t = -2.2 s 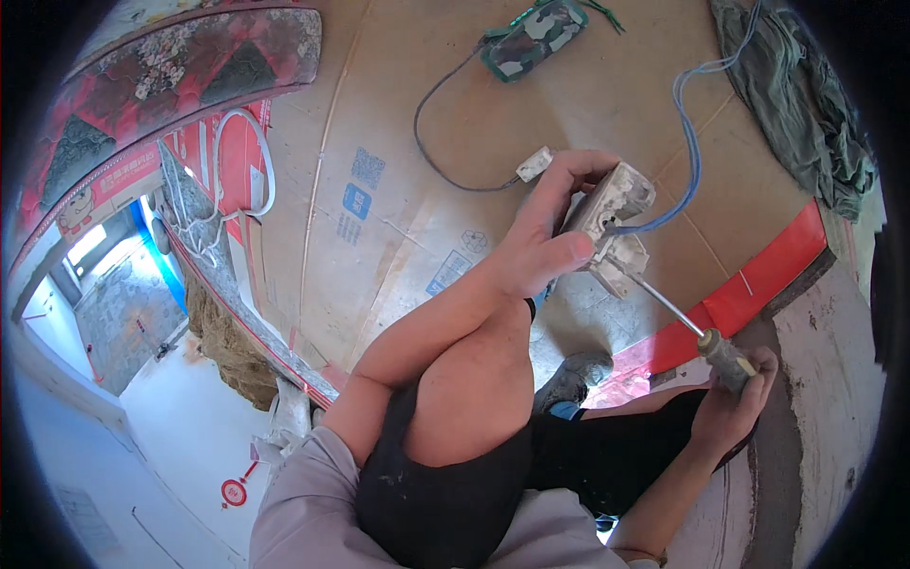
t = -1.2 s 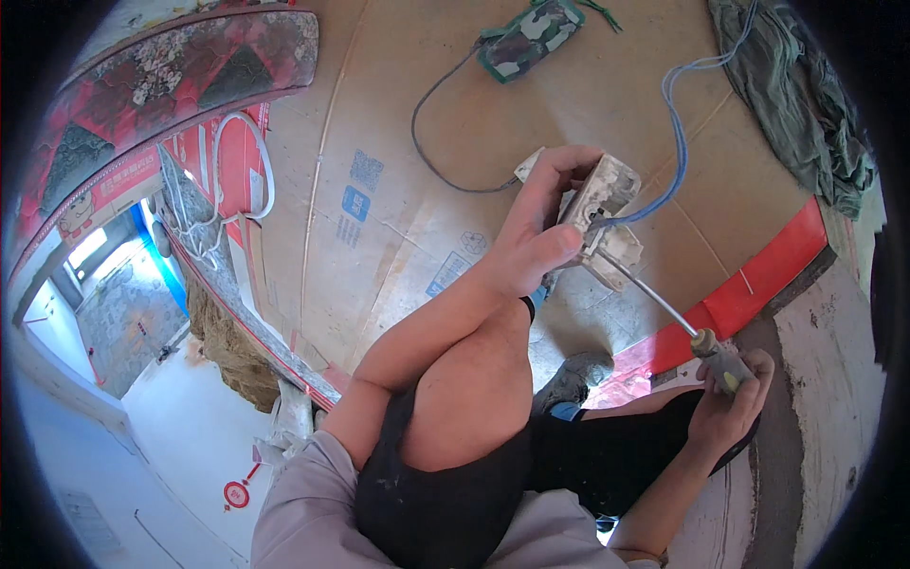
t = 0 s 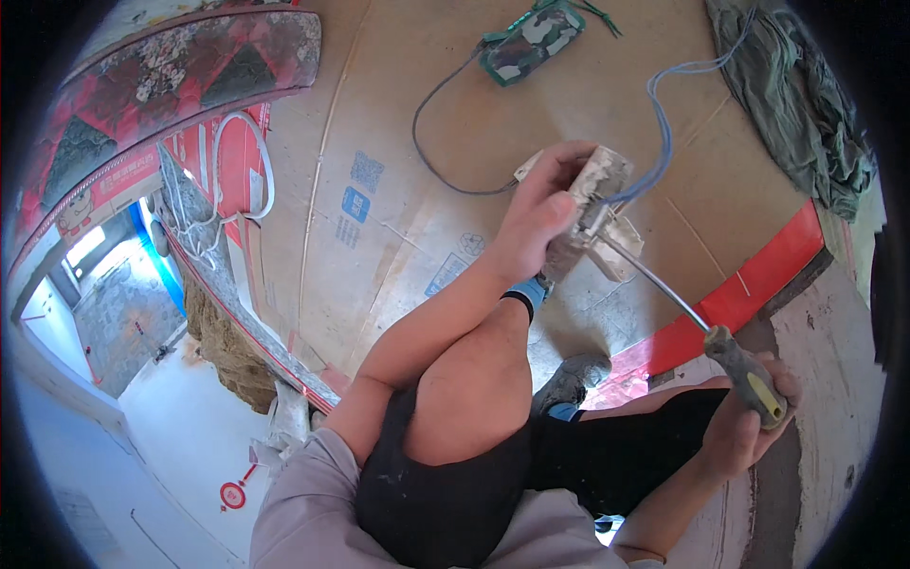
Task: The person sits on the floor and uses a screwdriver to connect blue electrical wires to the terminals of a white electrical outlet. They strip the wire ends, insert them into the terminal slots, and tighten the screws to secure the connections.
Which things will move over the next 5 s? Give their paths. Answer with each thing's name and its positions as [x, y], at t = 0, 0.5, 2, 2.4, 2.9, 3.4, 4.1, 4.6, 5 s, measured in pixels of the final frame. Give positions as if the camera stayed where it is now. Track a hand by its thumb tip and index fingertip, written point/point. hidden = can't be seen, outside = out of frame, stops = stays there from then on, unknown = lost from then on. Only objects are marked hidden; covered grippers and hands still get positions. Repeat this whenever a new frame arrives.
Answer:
white electrical outlet block: [594, 209] [601, 225] [573, 270] [568, 285] [542, 260] [534, 209] stops
screwdriver with gray and yellow handle: [702, 326] [744, 258] [673, 217] stops
blue two-strand electrical wire: [660, 114] [666, 126] [698, 163] [689, 171] [679, 184] [680, 182] [682, 188] stops
left hand: [566, 195]/[592, 150] [586, 195]/[616, 167] [573, 253]/[612, 245] [566, 273]/[612, 263] [568, 235]/[570, 234] [606, 229]/[602, 212] [613, 320]/[603, 309] [618, 314]/[615, 316] [642, 315]/[626, 332]
right hand: [759, 420]/[778, 370] [741, 266]/[752, 238] [756, 316]/[744, 309] [739, 352]/[728, 341] [661, 320]/[663, 303] [644, 303]/[651, 292] [642, 327]/[644, 315] [662, 326]/[669, 316] [653, 327]/[659, 319]

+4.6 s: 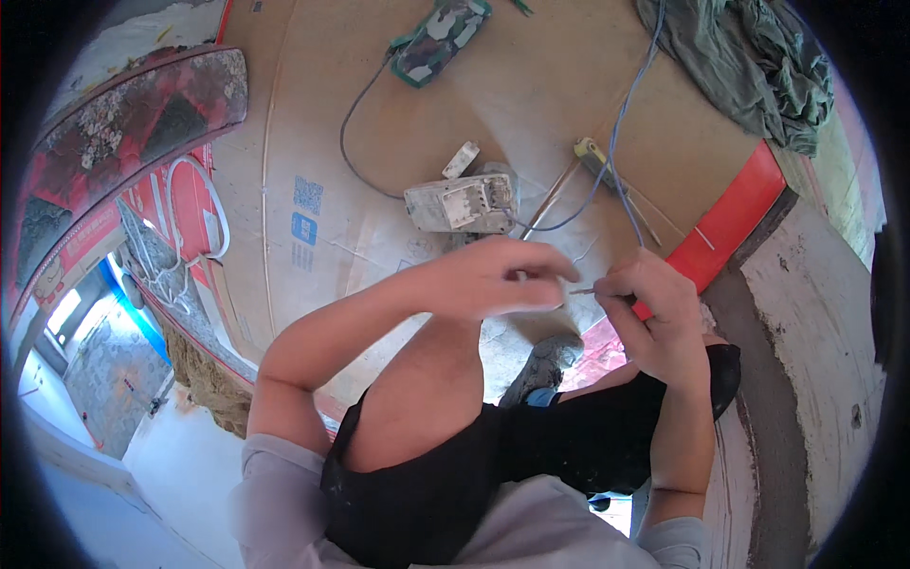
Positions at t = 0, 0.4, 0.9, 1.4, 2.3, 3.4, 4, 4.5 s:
left hand: [559, 293]/[560, 295] [588, 290]/[575, 310] [560, 295]/[552, 285] [559, 304]/[549, 304] [556, 291]/[545, 281] [567, 290]/[559, 307] [562, 279]/[560, 316] [562, 283]/[551, 294]
right hand: [612, 298]/[616, 287] [602, 300]/[606, 291] [583, 296]/[587, 284] [574, 305]/[578, 299] [579, 294]/[585, 286] [588, 306]/[586, 295] [589, 299]/[588, 294] [582, 296]/[585, 286]

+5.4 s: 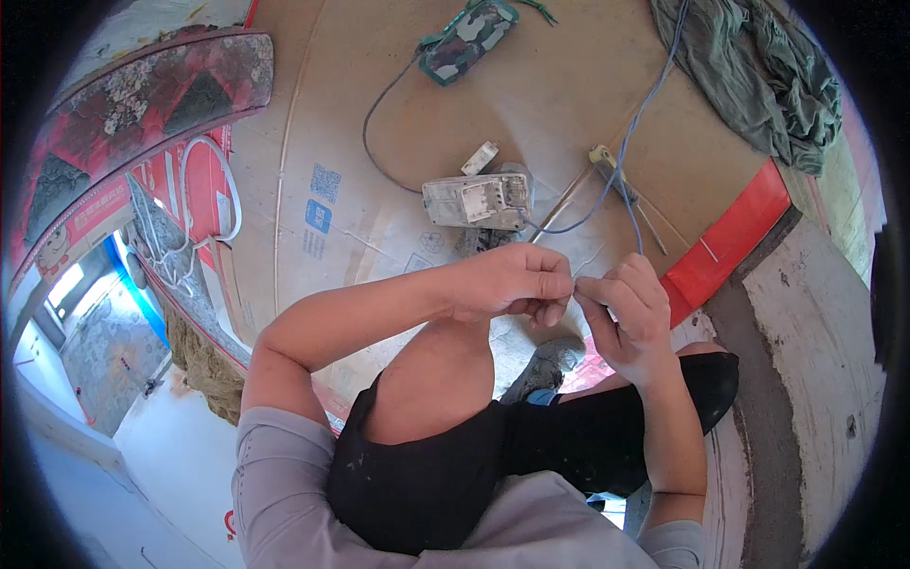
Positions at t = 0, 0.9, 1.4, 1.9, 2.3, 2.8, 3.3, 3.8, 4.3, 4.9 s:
white electrical outlet block: [476, 201] [476, 201] [476, 201] [502, 194] [494, 194] [486, 207] [516, 204] [552, 214] [545, 211] [536, 191]
screwdriver with gray and yellow handle: [628, 193] [628, 193] [628, 193] [628, 193] [599, 186] [654, 265] [699, 326] [656, 323] [651, 317] [630, 313]
blue two-strand electrical wire: [620, 156] [620, 156] [616, 146] [604, 123] [596, 117] [597, 113] [586, 95] [611, 103] [597, 98] [575, 84]
left hand: [569, 284]/[560, 298] [572, 280]/[564, 304] [535, 236]/[543, 171] [508, 231]/[510, 165] [480, 232]/[499, 166] [472, 238]/[479, 183] [524, 254]/[506, 178] [565, 286]/[530, 196] [564, 282]/[525, 193] [567, 258]/[510, 179]
right hand: [585, 297]/[586, 291] [589, 289]/[591, 280] [662, 252]/[662, 240] [633, 206]/[639, 185] [609, 211]/[613, 182] [657, 271]/[675, 221] [764, 362]/[783, 309] [711, 407]/[756, 368] [706, 411]/[752, 373] [682, 407]/[709, 373]

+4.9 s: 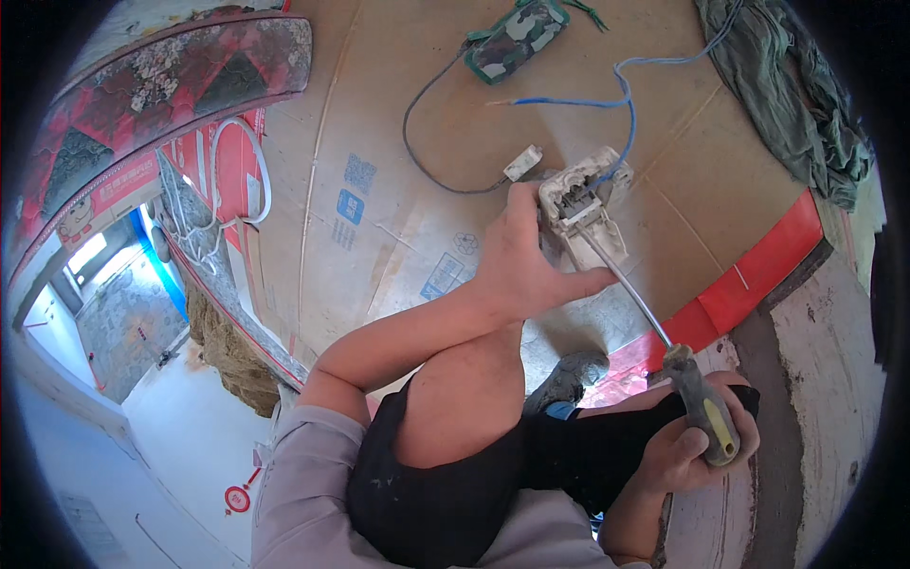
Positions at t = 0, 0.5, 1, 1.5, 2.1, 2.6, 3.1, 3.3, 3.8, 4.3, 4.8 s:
white electrical outlet block: [584, 206] [594, 203] [590, 205] [584, 205] [578, 206] [576, 208] [566, 207] [570, 205] [549, 186] [603, 240] [600, 247]
screwdriver with gray and yellow handle: [668, 344] [656, 332] [654, 331] [656, 335] [653, 331] [649, 332] [654, 334] [651, 331] [738, 333] [702, 227] [643, 197]
blue two-strand electrical wire: [628, 97] [666, 98] [659, 93] [653, 92] [651, 96] [653, 93] [649, 95] [648, 93] [597, 62] [651, 100] [650, 110]
left hand: [607, 276]/[556, 189] [602, 268]/[555, 185] [597, 266]/[549, 184] [595, 269]/[548, 184] [595, 267]/[541, 182] [600, 266]/[538, 193] [599, 262]/[534, 191] [599, 261]/[533, 189] [575, 232]/[517, 161] [589, 282]/[585, 202] [587, 286]/[596, 210]
right hand: [703, 440]/[733, 408] [704, 405]/[696, 373] [700, 401]/[703, 366] [706, 411]/[718, 371] [705, 402]/[704, 368] [699, 390]/[699, 358] [709, 402]/[715, 361] [702, 392]/[705, 363] [769, 369]/[765, 355] [726, 272]/[740, 264] [656, 229]/[653, 211]

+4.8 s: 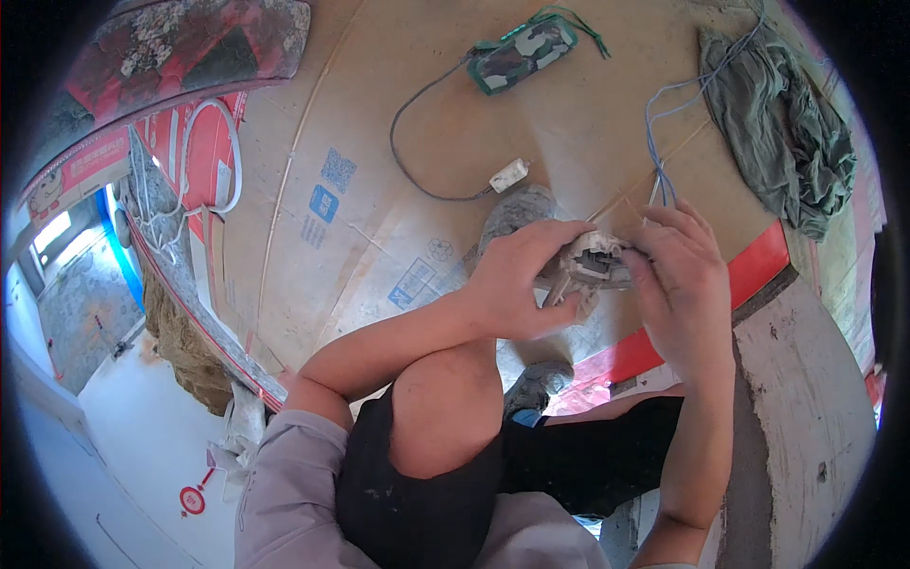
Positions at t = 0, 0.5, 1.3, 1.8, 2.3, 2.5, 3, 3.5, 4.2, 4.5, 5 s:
white electrical outlet block: [593, 266] [600, 278] [596, 288] [594, 287] [596, 284] [596, 284] [595, 285] [592, 285] [590, 284] [593, 270] [568, 281]
screwdriver with gray and yellow handle: [655, 189] [655, 189] [655, 189] [655, 189] [655, 189] [655, 189] [655, 189] [655, 189] [655, 189] [655, 189] [631, 223]
blue two-strand electrical wire: [651, 142] [760, 176] [704, 185] [703, 187] [705, 189] [704, 189] [700, 190] [694, 190] [689, 189] [680, 174] [622, 135]
left hand: [570, 300]/[584, 229] [570, 307]/[595, 240] [570, 316]/[599, 251] [571, 316]/[600, 251] [572, 315]/[601, 250] [572, 315]/[601, 250] [574, 317]/[603, 253] [573, 320]/[599, 252] [572, 320]/[596, 252] [576, 302]/[583, 238] [543, 232]/[582, 227]

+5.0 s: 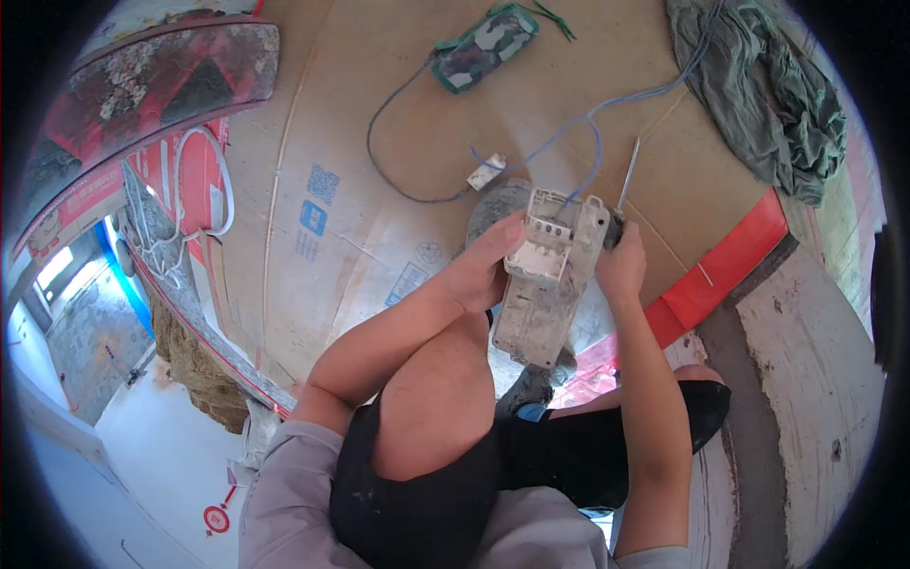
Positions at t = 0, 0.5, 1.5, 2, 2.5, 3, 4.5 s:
white electrical outlet block: [549, 273] [551, 245] [566, 296] [558, 293] [546, 260] [540, 275] [537, 269]
screwdriver with gray and yellow handle: [620, 206] [708, 297] [692, 324] [666, 328] [662, 354] [633, 372] [637, 367]
blue two-strand electrical wire: [590, 117] [591, 100] [630, 154] [618, 154] [601, 125] [606, 139] [592, 138]
left hand: [515, 226]/[561, 216] [548, 318]/[563, 197] [547, 357]/[596, 255] [546, 345]/[585, 251] [550, 340]/[549, 195] [549, 352]/[553, 206] [555, 351]/[548, 202]
right hand: [598, 234]/[622, 233] [713, 362]/[733, 311] [719, 338]/[695, 287] [743, 375]/[741, 315] [695, 413]/[715, 373] [661, 421]/[671, 384] [695, 417]/[691, 382]

